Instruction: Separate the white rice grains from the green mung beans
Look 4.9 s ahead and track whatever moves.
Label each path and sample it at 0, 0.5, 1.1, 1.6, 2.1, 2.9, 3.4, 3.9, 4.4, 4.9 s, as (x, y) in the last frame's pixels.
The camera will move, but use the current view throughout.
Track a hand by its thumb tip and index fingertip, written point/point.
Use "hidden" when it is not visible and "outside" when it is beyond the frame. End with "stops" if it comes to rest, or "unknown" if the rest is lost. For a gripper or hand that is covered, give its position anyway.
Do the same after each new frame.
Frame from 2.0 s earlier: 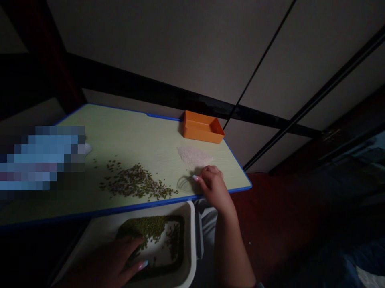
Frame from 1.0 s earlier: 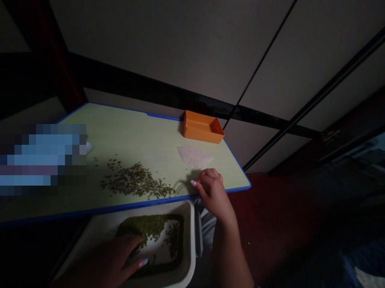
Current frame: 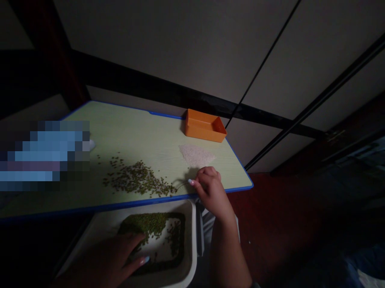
thin metal tweezers: (185, 182) (183, 183) (182, 182) (181, 181) (182, 181) (178, 183) stops
right hand: (190, 181)/(192, 189) (187, 181)/(189, 190) (186, 182)/(188, 189) (184, 181)/(186, 189) (185, 180)/(187, 188) (179, 183)/(183, 189) stops

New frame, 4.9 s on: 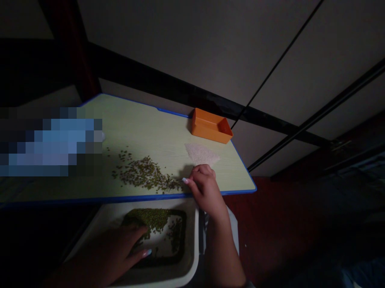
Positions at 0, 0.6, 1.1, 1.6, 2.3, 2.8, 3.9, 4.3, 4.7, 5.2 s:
thin metal tweezers: (181, 181) (179, 180) (178, 180) (175, 180) (171, 179) (173, 181) (173, 180) (170, 179) (173, 180) (174, 178)
right hand: (184, 180)/(186, 187) (181, 179)/(184, 187) (180, 179)/(183, 185) (177, 179)/(180, 185) (175, 179)/(177, 186) (176, 179)/(179, 187) (175, 179)/(179, 186) (172, 179)/(176, 186) (175, 178)/(178, 185) (176, 177)/(179, 184)

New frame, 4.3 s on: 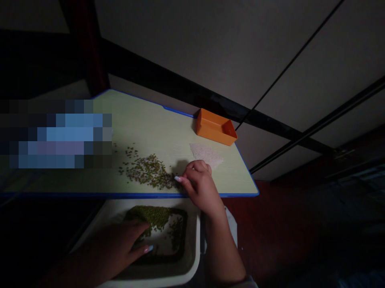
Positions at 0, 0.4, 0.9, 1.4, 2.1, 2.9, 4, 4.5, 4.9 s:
thin metal tweezers: (174, 178) (177, 179) (178, 177) (179, 181) (173, 178) (178, 177) (167, 179) (179, 179) (181, 180)
right hand: (177, 178)/(180, 185) (179, 178)/(182, 185) (181, 176)/(183, 184) (181, 180)/(184, 188) (175, 178)/(180, 184) (180, 176)/(184, 184) (168, 178)/(172, 184) (182, 178)/(185, 185) (184, 179)/(187, 187)

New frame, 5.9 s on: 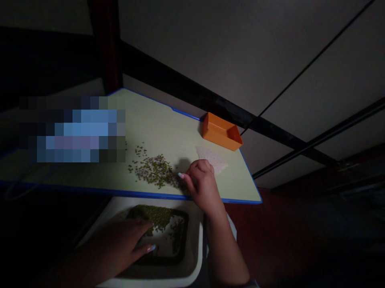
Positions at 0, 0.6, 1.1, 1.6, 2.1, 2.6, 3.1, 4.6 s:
thin metal tweezers: (177, 175) (181, 179) (176, 179) (176, 180) (173, 180) (173, 179) (173, 181) (186, 176)
right hand: (180, 175)/(183, 182) (183, 178)/(186, 186) (179, 178)/(182, 185) (179, 178)/(181, 185) (175, 178)/(179, 184) (176, 178)/(179, 184) (176, 180)/(179, 186) (190, 175)/(191, 183)

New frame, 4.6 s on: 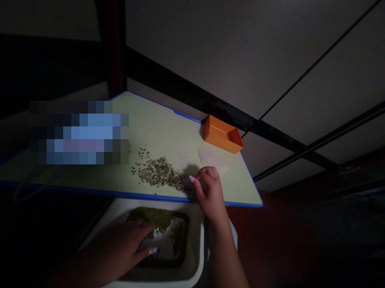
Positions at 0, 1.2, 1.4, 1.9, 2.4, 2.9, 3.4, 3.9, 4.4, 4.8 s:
thin metal tweezers: (188, 178) (176, 176) (175, 179) (175, 181) (177, 181) (176, 180) (169, 179) (176, 180) stops
left hand: (149, 247)/(156, 230) (152, 246)/(157, 231) (154, 247)/(158, 233) (153, 249)/(159, 231) (157, 248)/(161, 236) (155, 248)/(160, 235) (155, 246)/(162, 230) (155, 248)/(162, 234) stops
right hand: (192, 177)/(193, 186) (178, 177)/(182, 185) (177, 179)/(181, 187) (172, 182)/(179, 187) (176, 181)/(181, 189) (175, 180)/(180, 189) (166, 181)/(170, 187) (172, 183)/(176, 189) (174, 180)/(178, 186) (175, 180)/(179, 187)

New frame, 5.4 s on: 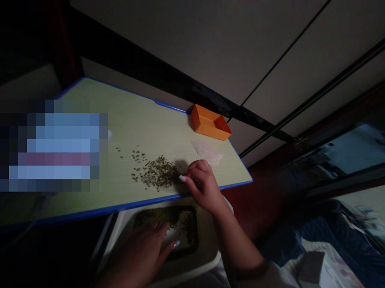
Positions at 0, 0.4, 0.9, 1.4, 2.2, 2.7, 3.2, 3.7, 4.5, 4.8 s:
thin metal tweezers: (179, 174) (179, 174) (180, 173) (177, 173) (178, 177) (175, 177) (171, 174) (172, 175) (169, 175) (168, 173)
right hand: (177, 179)/(183, 184) (177, 178)/(183, 184) (181, 176)/(185, 182) (176, 177)/(182, 183) (177, 179)/(182, 186) (173, 180)/(180, 186) (169, 177)/(177, 184) (169, 178)/(177, 184) (167, 178)/(175, 184) (166, 176)/(175, 181)

